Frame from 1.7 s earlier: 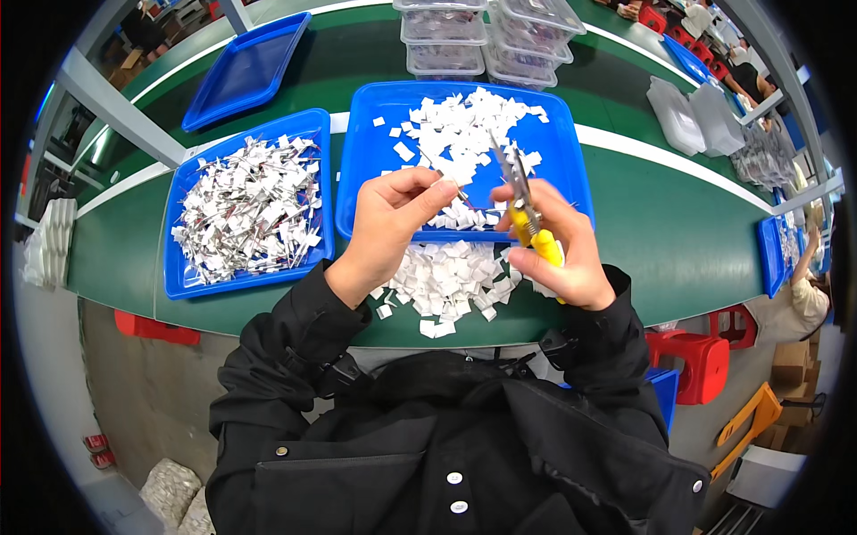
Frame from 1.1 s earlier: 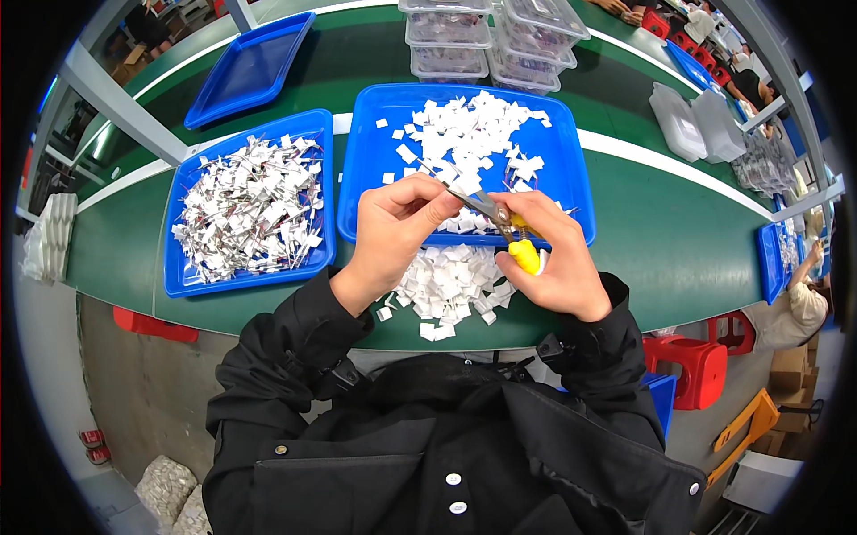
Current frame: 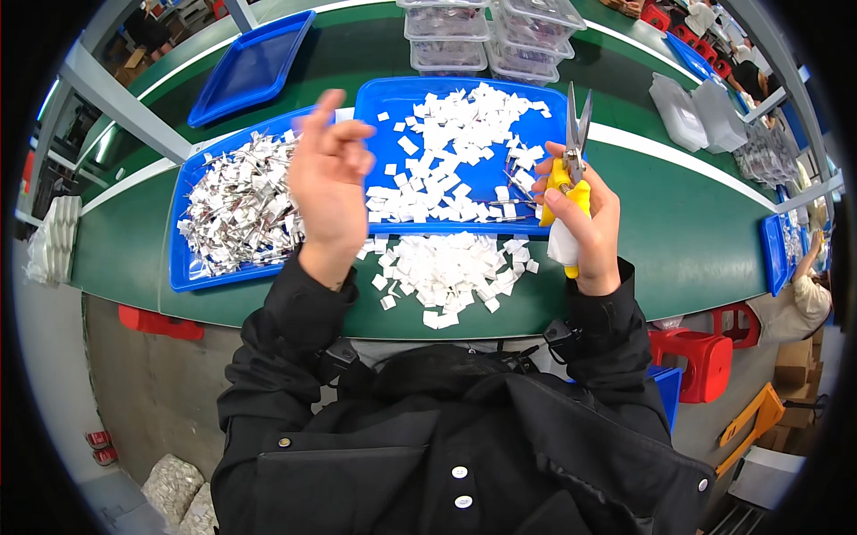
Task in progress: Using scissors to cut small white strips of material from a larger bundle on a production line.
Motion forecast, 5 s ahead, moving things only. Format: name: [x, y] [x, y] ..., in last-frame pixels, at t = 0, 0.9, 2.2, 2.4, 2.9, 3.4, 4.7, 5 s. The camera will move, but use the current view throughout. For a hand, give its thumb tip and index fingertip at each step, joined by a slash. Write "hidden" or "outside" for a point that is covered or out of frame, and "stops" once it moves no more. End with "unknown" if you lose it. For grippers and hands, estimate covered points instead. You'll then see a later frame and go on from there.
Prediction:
yellow-handled scissors: [570, 174] [537, 191] [533, 205] [531, 204] [516, 210] [507, 214] [587, 162] [548, 182]
thin wire piece with white tabs: hidden [493, 180] [480, 197] [490, 220] [455, 171] [461, 172] hidden hidden
thin wire piece with white tabs: hidden hidden hidden hidden hidden hidden [496, 165] [462, 182]
left hand: [298, 122]/[338, 96] [456, 198]/[468, 195] [465, 199]/[471, 200] [479, 219]/[487, 222] [450, 182]/[456, 175] [453, 187]/[462, 184] [484, 178]/[477, 171] [454, 175]/[448, 172]
right hand: [545, 196]/[546, 150] [534, 213]/[503, 169] [516, 260]/[510, 177] [514, 258]/[509, 175] [515, 236]/[503, 169] [512, 244]/[496, 181] [596, 175]/[560, 142] [558, 216]/[519, 164]

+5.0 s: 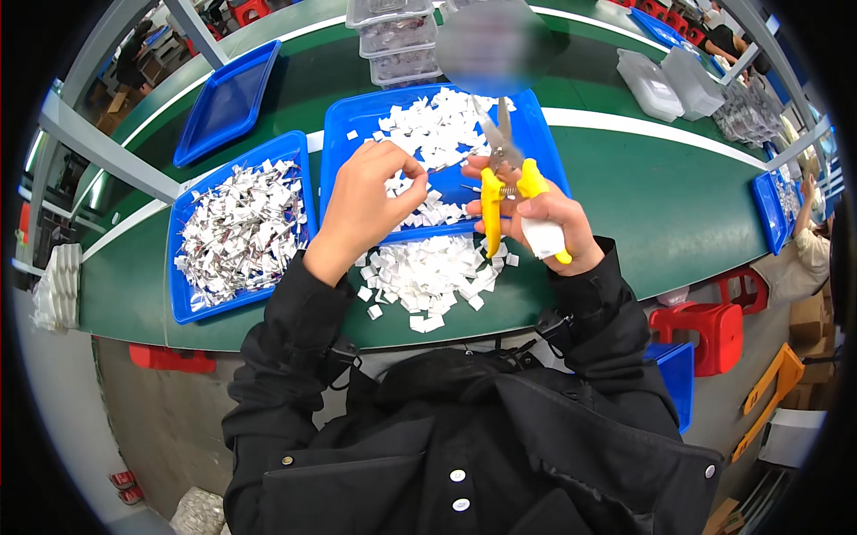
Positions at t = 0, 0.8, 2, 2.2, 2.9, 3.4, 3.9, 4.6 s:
yellow-handled scissors: [510, 174] [491, 194] [468, 208] [470, 208] [506, 185] [561, 155] [548, 158] [486, 210]
thin wire piece with white tabs: [428, 187] [447, 214] [418, 170] [419, 173] [342, 145] hidden hidden hidden
thin wire piece with white tabs: hidden hidden hidden hidden hidden [485, 194] [482, 189] [451, 193]
left hand: [419, 182]/[413, 180] [433, 217]/[428, 216] [399, 184]/[407, 176] [405, 190]/[411, 179] [335, 157]/[340, 147] [468, 193]/[469, 187] [470, 179]/[472, 177] [450, 209]/[430, 188]
right hand: [523, 206]/[480, 161] [516, 242]/[455, 187] [485, 238]/[459, 171] [482, 234]/[462, 175] [488, 209]/[490, 156] [554, 159]/[546, 123] [539, 162]/[531, 127] [503, 250]/[457, 215]

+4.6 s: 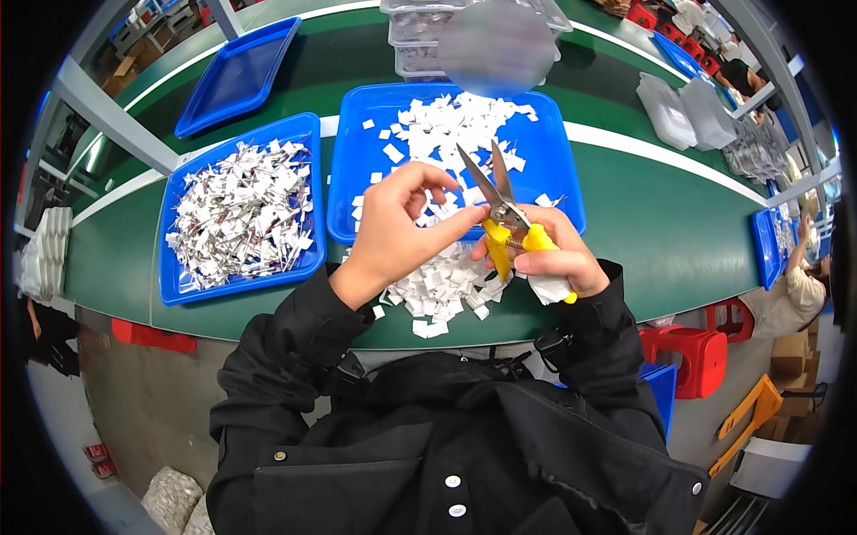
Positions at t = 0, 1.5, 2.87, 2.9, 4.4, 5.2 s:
yellow-handled scissors: [509, 221] [503, 225] [523, 209] [521, 208] [511, 220] [513, 220]
thin wire piece with white tabs: [473, 198] [454, 188] hidden hidden hidden hidden
left hand: [470, 214]/[452, 190] [454, 199]/[455, 201] [454, 207]/[449, 199] [455, 209]/[450, 200] [455, 202]/[455, 186] [467, 217]/[457, 203]
right hand: [524, 264]/[477, 222] [501, 248]/[496, 198] [526, 245]/[488, 185] [526, 246]/[488, 186] [515, 262]/[477, 205] [521, 260]/[476, 208]

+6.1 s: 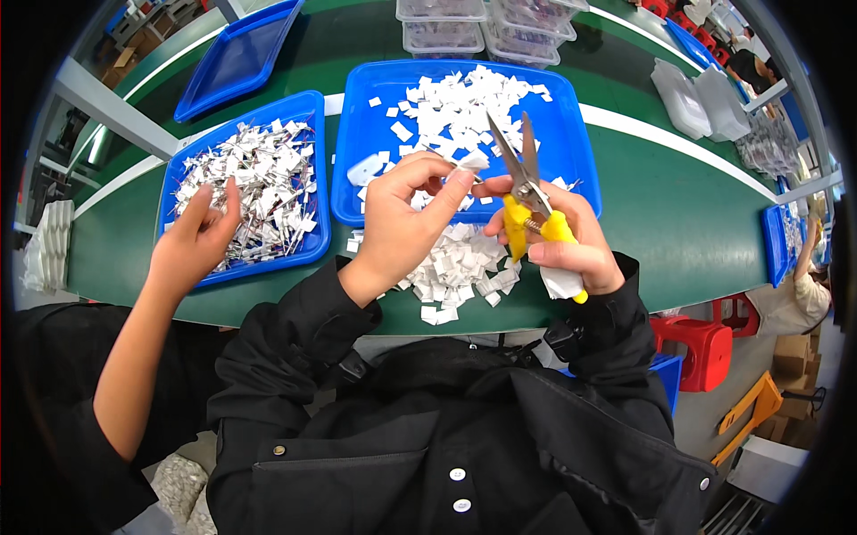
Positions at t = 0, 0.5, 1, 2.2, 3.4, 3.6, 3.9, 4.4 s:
left hand: [468, 185]/[465, 186] [468, 191]/[470, 189] [470, 195]/[473, 190] [366, 172]/[356, 160] [145, 237]/[163, 239] outside/[206, 529] unknown
right hand: [542, 253]/[493, 186] [527, 243]/[509, 176] [524, 243]/[503, 181] [510, 232]/[507, 168] [517, 251]/[513, 188] [507, 249]/[505, 185] [512, 246]/[508, 184] [534, 233]/[522, 167]

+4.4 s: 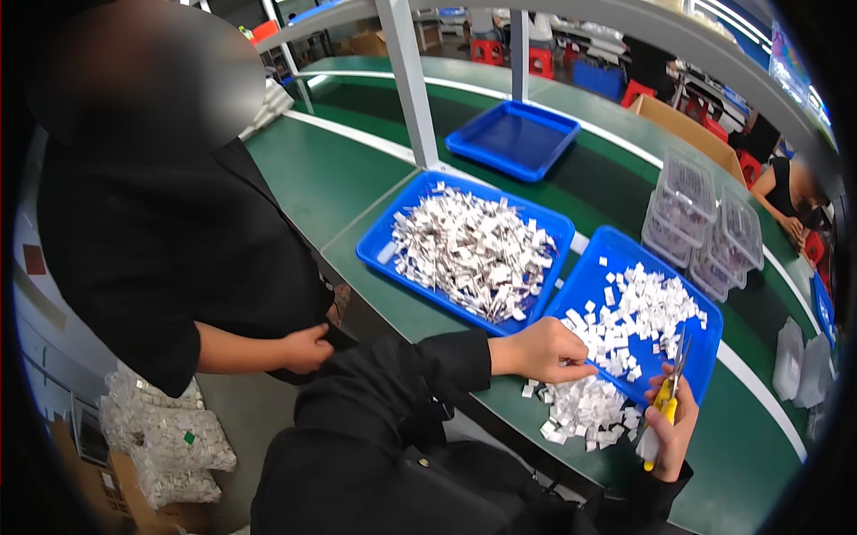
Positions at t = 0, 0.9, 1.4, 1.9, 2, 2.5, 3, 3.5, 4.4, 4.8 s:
yellow-handled scissors: [668, 391] [680, 397] [620, 373] [615, 344] [616, 337] [603, 308] [596, 301] [595, 311] [589, 295] [588, 293]
left hand: [589, 373]/[560, 367] [587, 395]/[602, 353] [588, 427]/[601, 421] [577, 401]/[620, 341] [579, 394]/[615, 338] [575, 351]/[614, 310] [570, 339]/[599, 303] [569, 345]/[602, 319] [564, 354]/[594, 297] [567, 353]/[591, 291]
right hand: [649, 413]/[665, 367] [662, 414]/[675, 366] [645, 396]/[689, 358] outside outside/[475, 507] [557, 480]/[570, 446] [552, 502]/[560, 489] [537, 459]/[541, 449] [591, 489]/[601, 475] [654, 426]/[661, 417]

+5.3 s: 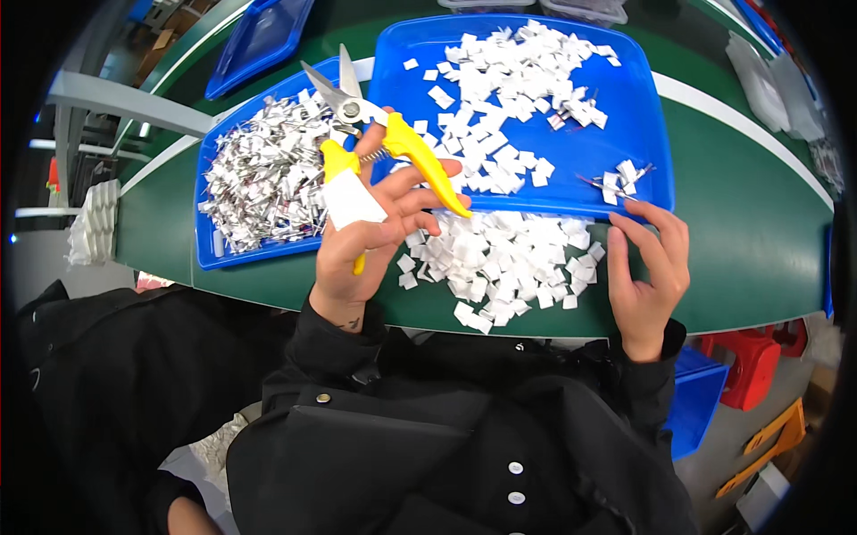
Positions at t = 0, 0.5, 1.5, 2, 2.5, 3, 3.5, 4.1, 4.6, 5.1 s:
yellow-handled scissors: [362, 130] [351, 130] [598, 216] [672, 199] [703, 111] [665, 113] [661, 120] [593, 139] [602, 154] [582, 176]
thin wire piece with white tabs: hidden hidden hidden hidden hidden hidden hidden [504, 117] [511, 141] [508, 152]
left hand: [390, 229]/[387, 120] [384, 231]/[373, 121] [565, 280]/[552, 172] [523, 343]/[536, 282] [545, 116]/[531, 104] [516, 124]/[504, 116] [497, 63]/[485, 52] [486, 116]/[483, 105] [493, 153]/[493, 124] [497, 167]/[492, 142]
right hand: [616, 235]/[617, 222] [617, 239]/[615, 224] [514, 293]/[579, 158] [646, 210]/[642, 155] [686, 129]/[669, 76] [665, 173]/[604, 107] [659, 181]/[603, 112] [599, 228]/[532, 133] [608, 234]/[551, 143] [592, 246]/[540, 168]

